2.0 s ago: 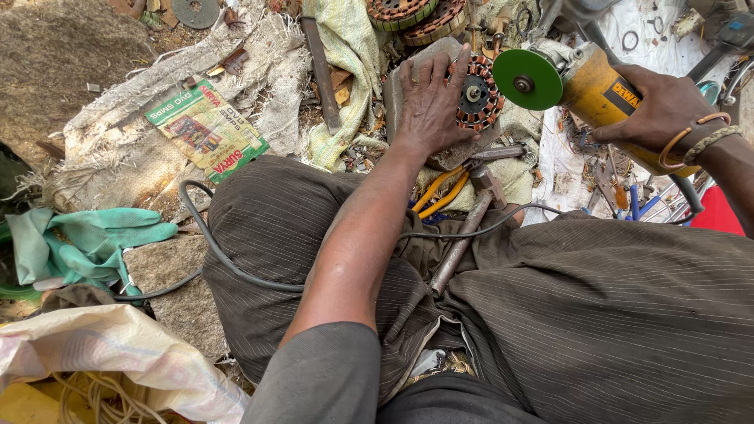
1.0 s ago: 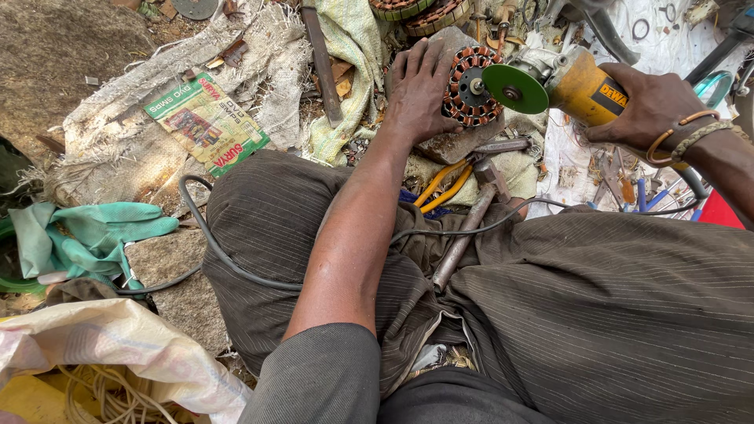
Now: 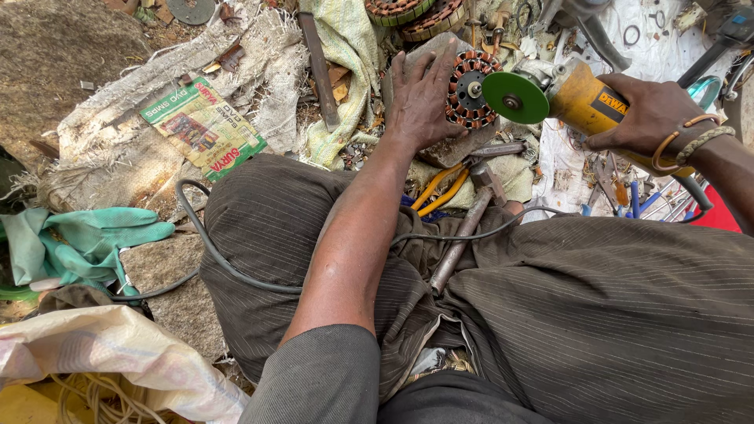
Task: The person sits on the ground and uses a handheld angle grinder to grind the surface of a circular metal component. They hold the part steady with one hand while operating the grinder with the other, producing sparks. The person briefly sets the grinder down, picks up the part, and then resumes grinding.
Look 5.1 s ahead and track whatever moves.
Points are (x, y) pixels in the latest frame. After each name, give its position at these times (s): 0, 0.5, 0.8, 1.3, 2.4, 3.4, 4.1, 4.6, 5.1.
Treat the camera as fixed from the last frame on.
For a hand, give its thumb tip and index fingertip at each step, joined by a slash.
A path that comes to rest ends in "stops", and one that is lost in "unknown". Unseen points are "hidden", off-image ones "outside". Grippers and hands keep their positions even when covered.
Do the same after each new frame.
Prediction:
yellow angle grinder with green disc: (584, 100) (582, 102) (581, 101) (597, 92) (582, 98) (575, 89) (592, 89) (571, 92) (568, 89)
left hand: (465, 140)/(451, 40) (463, 138)/(447, 40) (465, 137)/(448, 41) (464, 146)/(468, 39) (458, 143)/(442, 49) (458, 141)/(445, 50) (461, 148)/(446, 46) (449, 143)/(436, 53) (451, 143)/(437, 53)
right hand: (585, 149)/(607, 82) (580, 149)/(600, 88) (577, 149)/(596, 92) (598, 145)/(625, 87) (583, 145)/(602, 83) (577, 140)/(594, 73) (591, 137)/(618, 72) (573, 140)/(590, 73) (571, 138)/(586, 71)

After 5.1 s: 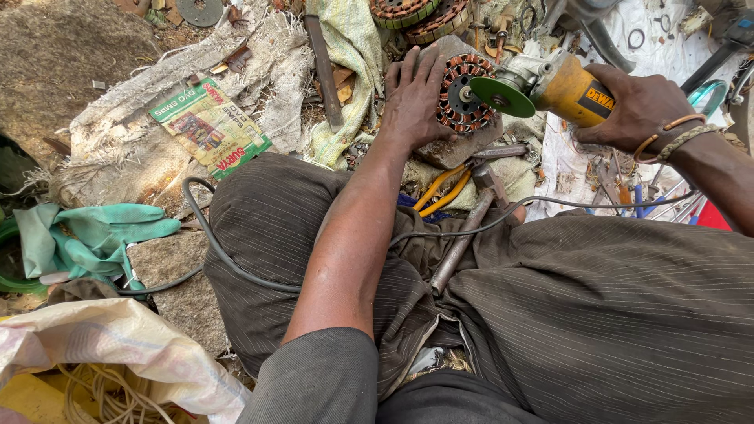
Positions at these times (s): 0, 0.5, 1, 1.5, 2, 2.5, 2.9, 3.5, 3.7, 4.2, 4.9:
yellow angle grinder with green disc: (571, 92) (591, 91) (582, 92) (572, 95) (578, 99) (587, 95) (574, 96) (578, 99) (602, 96) (616, 89) (620, 87)
round copper-wound stator with grey core: (465, 94) (467, 95) (466, 96) (465, 96) (466, 96) (469, 96) (468, 97) (469, 97) (470, 97) (392, 25) (359, 46)
left hand: (454, 145)/(441, 56) (444, 134)/(465, 38) (450, 146)/(447, 56) (452, 144)/(449, 55) (447, 144)/(450, 53) (469, 152)/(460, 51) (460, 150)/(445, 56) (460, 148)/(444, 58) (464, 156)/(469, 57) (424, 17)/outside (403, 10)/(404, 6)
right hand: (574, 140)/(590, 74) (597, 141)/(613, 77) (584, 144)/(604, 74) (576, 145)/(593, 83) (582, 149)/(599, 87) (586, 145)/(605, 79) (577, 145)/(594, 81) (580, 148)/(596, 88) (595, 144)/(623, 81) (603, 132)/(637, 84) (599, 132)/(639, 92)

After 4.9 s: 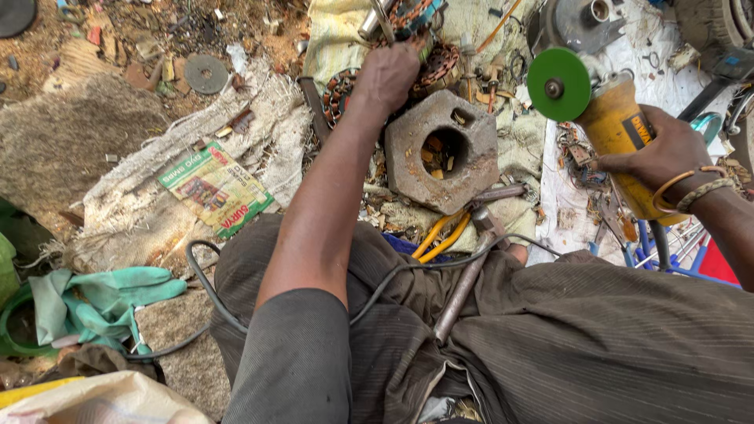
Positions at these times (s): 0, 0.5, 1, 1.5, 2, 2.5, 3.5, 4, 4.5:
yellow angle grinder with green disc: (615, 121) (613, 102) (582, 111) (579, 130) (563, 146) (560, 149) (575, 143) (565, 149) (561, 151)
round copper-wound stator with bearing: (415, 57) (455, 82) (434, 151) (448, 148) stops
left hand: (399, 58)/(399, 54) (429, 56)/(422, 65) (427, 187)/(409, 107) (440, 194)/(425, 115) (441, 196)/(417, 108) (439, 191)/(419, 107) (445, 195)/(441, 107) (445, 198)/(423, 112) (447, 196)/(422, 114)
right hand: (598, 165)/(634, 124) (591, 144)/(627, 114) (573, 158)/(602, 112) (580, 179)/(602, 111) (570, 191)/(582, 128) (569, 196)/(576, 128) (579, 191)/(594, 127) (574, 194)/(587, 132) (567, 198)/(578, 130)

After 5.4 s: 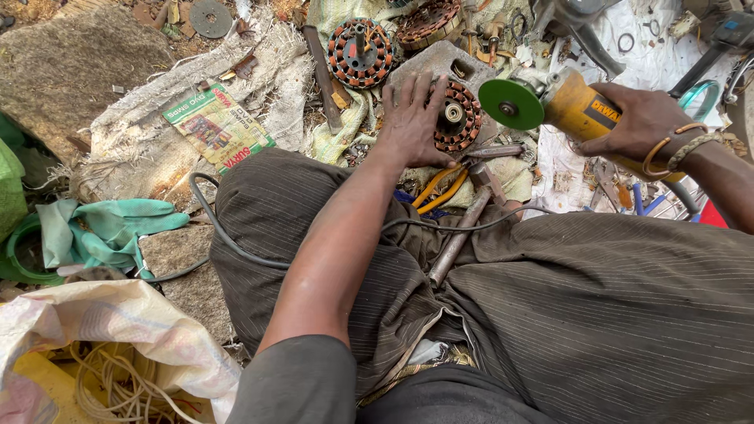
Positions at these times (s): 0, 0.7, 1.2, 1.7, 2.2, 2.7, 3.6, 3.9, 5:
yellow angle grinder with green disc: (576, 107) (561, 118) (562, 120) (576, 112) (568, 120) (564, 124) (568, 114) (567, 111) (563, 119)
right hand: (577, 153)/(594, 94) (570, 166)/(581, 107) (568, 166)/(579, 103) (577, 155)/(596, 102) (574, 164)/(587, 106) (569, 168)/(581, 109) (573, 159)/(587, 96) (573, 158)/(587, 95) (568, 163)/(581, 107)

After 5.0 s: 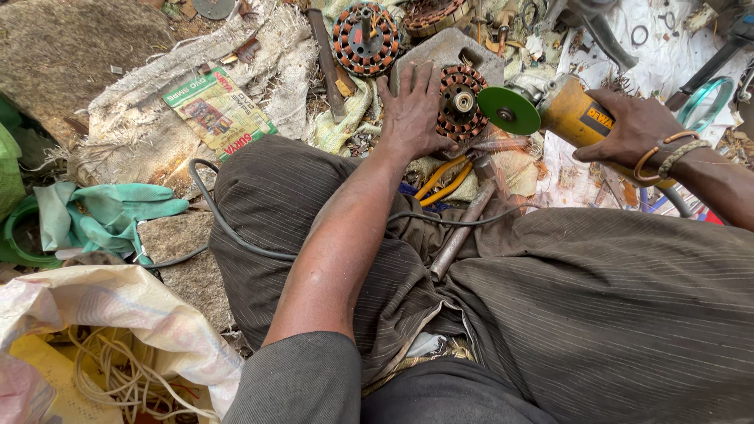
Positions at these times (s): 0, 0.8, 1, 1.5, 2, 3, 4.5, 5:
yellow angle grinder with green disc: (571, 113) (589, 102) (583, 108) (577, 111) (583, 113) (571, 105) stops
left hand: (453, 152)/(434, 68) (459, 157)/(449, 64) (460, 156)/(446, 63) (460, 155)/(442, 64) (459, 155)/(449, 60) (451, 151)/(432, 63) stops
right hand: (575, 159)/(590, 101) (589, 150)/(607, 91) (588, 154)/(602, 91) (581, 158)/(596, 93) (588, 158)/(600, 97) (576, 151)/(590, 86) (577, 152)/(589, 90) (571, 157)/(585, 90)

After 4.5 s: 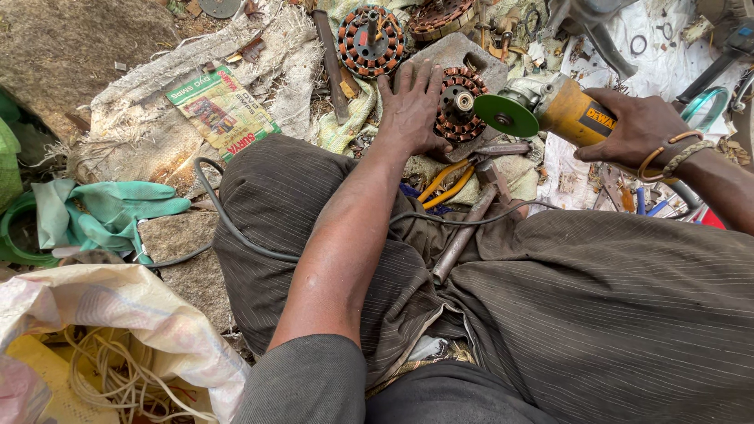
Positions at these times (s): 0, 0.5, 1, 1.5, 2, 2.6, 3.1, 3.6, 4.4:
right hand: (576, 158)/(587, 98) (570, 162)/(584, 97) (583, 156)/(604, 98) (577, 159)/(593, 100) (573, 158)/(588, 97) (573, 160)/(588, 99) (583, 157)/(601, 96) (577, 157)/(590, 95) (573, 159)/(586, 98)

